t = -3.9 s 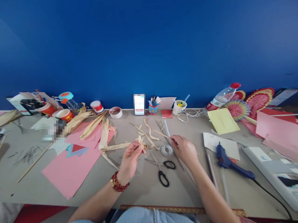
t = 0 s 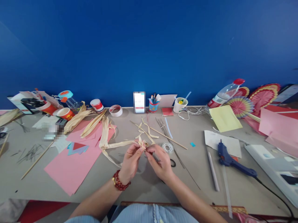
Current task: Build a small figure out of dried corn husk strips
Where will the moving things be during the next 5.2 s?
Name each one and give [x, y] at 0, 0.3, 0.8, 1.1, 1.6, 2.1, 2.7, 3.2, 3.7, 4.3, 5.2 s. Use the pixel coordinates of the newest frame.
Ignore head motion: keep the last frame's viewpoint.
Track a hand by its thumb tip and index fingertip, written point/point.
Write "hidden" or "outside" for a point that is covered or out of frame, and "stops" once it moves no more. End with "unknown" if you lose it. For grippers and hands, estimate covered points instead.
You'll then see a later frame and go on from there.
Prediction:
corn husk figure: [142, 144] [141, 144] [142, 143] [142, 144] [142, 144] [141, 144] [142, 144] [143, 142] [146, 142] [153, 138] [147, 142]
left hand: [143, 148]/[141, 149] [142, 148]/[141, 149] [143, 148]/[141, 149] [142, 148]/[141, 149] [142, 148]/[141, 150] [142, 148]/[141, 150] [143, 148]/[143, 150] [144, 148]/[144, 148] [142, 145]/[142, 149] [146, 149]/[146, 151] [145, 151]/[148, 149]
right hand: [148, 154]/[147, 156] [147, 152]/[146, 157] [147, 153]/[146, 157] [145, 154]/[146, 155] [147, 153]/[147, 155] [146, 153]/[147, 155] [147, 152]/[148, 155] [148, 151]/[149, 154] [150, 149]/[151, 152] [159, 143]/[158, 146] [151, 150]/[151, 153]

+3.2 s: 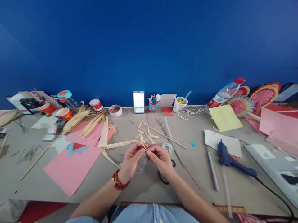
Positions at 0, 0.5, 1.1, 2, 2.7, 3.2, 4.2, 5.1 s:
corn husk figure: [143, 142] [146, 142] [153, 138] [146, 142] [144, 145] [141, 145] stops
left hand: [144, 149]/[143, 148] [141, 145]/[142, 149] [146, 149]/[146, 151] [145, 151]/[147, 149] [146, 152]/[146, 152] stops
right hand: [148, 152]/[148, 155] [150, 149]/[150, 153] [158, 143]/[157, 146] [151, 151]/[150, 153] [149, 153]/[151, 155] stops

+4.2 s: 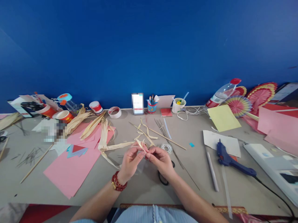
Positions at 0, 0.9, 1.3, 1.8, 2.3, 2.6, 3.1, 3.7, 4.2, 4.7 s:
corn husk figure: [141, 146] [140, 145] [139, 144] [137, 144] [137, 142] stops
black-handled scissors: [162, 176] [162, 176] [162, 176] [162, 176] [159, 167] [159, 167] [166, 169] [160, 165] stops
left hand: [144, 152]/[147, 153] [144, 152]/[146, 153] [141, 150]/[145, 149] [141, 149]/[143, 150] [141, 148]/[141, 150] [141, 147]/[140, 150] stops
right hand: [147, 154]/[148, 158] [147, 155]/[148, 157] [148, 153]/[148, 156] [151, 149]/[148, 155] [165, 170]/[165, 163] [167, 171]/[168, 167] [172, 173]/[171, 170] [162, 172]/[164, 166] stops

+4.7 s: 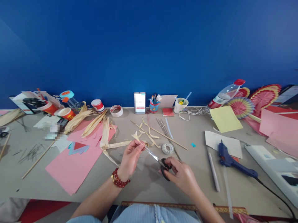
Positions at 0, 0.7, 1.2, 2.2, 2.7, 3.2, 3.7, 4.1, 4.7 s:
corn husk figure: [137, 139] [137, 139] [138, 139] [138, 139] [140, 140] [142, 142] [143, 143] [146, 146] [146, 144]
black-handled scissors: [161, 162] [161, 162] [161, 163] [169, 166] [164, 160] [161, 159] [154, 152] hidden hidden
right hand: [163, 169]/[166, 167] [164, 169]/[167, 169] [165, 168]/[168, 169] [170, 172]/[172, 170] [166, 171]/[172, 164] [164, 170]/[167, 158] [159, 161]/[157, 158] [152, 155]/[152, 159] [153, 152]/[153, 157]

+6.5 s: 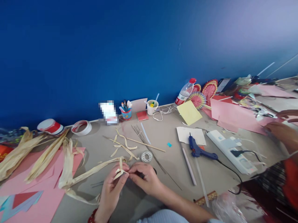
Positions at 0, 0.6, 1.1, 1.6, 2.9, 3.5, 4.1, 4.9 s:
corn husk figure: [121, 171] [121, 168] [121, 166] [122, 162] [129, 168] [127, 168] [127, 172] [128, 174]

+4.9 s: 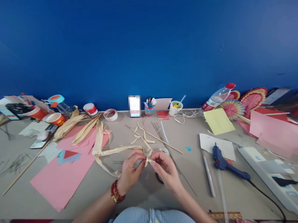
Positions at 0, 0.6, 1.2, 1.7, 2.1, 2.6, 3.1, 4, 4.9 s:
corn husk figure: [148, 159] [147, 160] [146, 159] [145, 159] [146, 159] [121, 148] [125, 146] [135, 149] [142, 153]
short corn husk strip: [137, 137] [137, 137] [137, 137] [137, 137] [137, 137] [137, 137] [137, 135] [144, 147] [147, 157]
left hand: [144, 160]/[147, 161] [143, 160]/[145, 161] [144, 160]/[146, 161] [143, 161]/[147, 162] [145, 162]/[147, 162] [124, 150]/[125, 149] [127, 150]/[128, 149] [135, 153]/[137, 152] [142, 158]/[143, 158]
right hand: [152, 160]/[152, 164] [152, 160]/[152, 165] [157, 156]/[154, 161] [147, 163]/[146, 164] [147, 162]/[147, 165] [152, 151]/[150, 152] [141, 136]/[139, 137] [148, 150]/[149, 151] [148, 153]/[149, 156]

